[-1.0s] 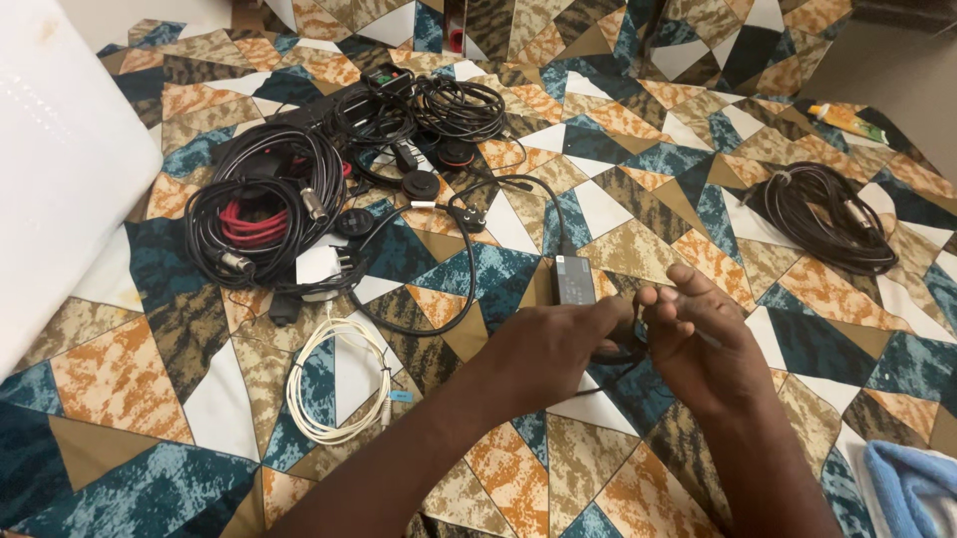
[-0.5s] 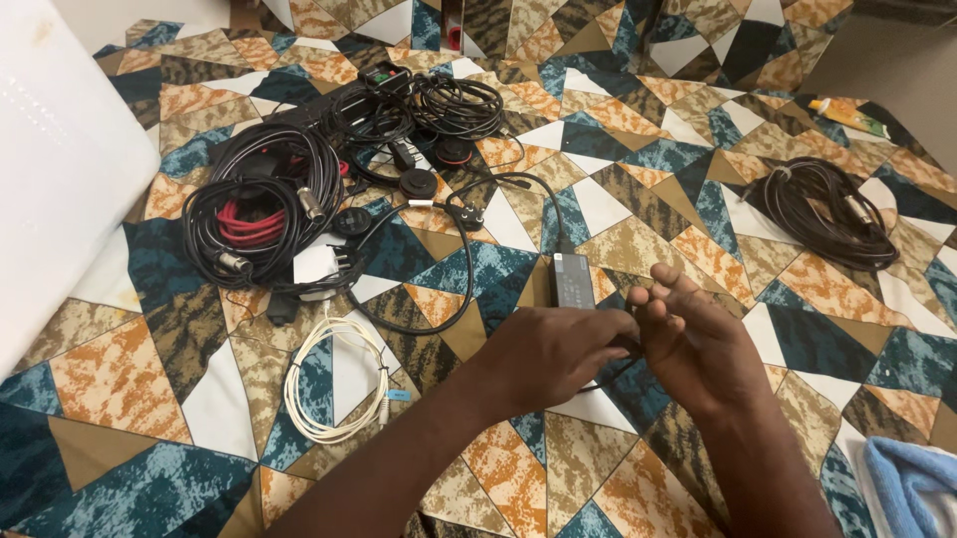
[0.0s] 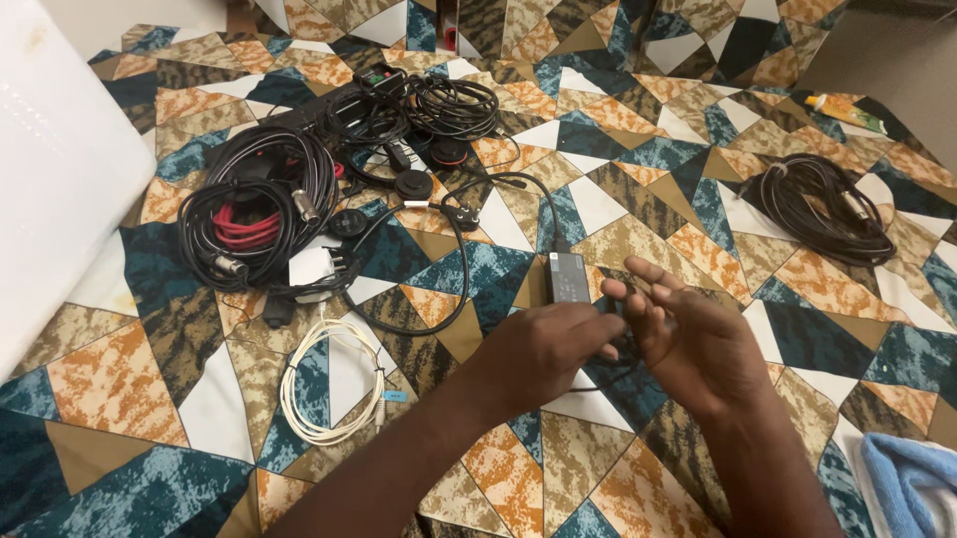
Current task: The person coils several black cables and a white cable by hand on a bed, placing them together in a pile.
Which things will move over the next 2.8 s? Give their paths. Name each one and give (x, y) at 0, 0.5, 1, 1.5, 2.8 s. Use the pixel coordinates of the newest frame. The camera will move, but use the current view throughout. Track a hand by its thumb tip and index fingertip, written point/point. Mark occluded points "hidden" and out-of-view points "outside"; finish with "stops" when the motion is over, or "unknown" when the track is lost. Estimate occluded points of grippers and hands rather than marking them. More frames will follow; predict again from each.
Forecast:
black power adapter with coiled cable: (610, 332) (572, 319) (563, 303) (565, 300) (605, 340)
left hand: (599, 343)/(613, 326) (569, 297)/(573, 285) (565, 279)/(555, 274) (558, 272)/(549, 272) (575, 327)/(623, 318)
right hand: (661, 292)/(631, 270) (625, 342)/(607, 346) (563, 332)/(574, 307) (563, 335)/(570, 316) (620, 312)/(611, 304)

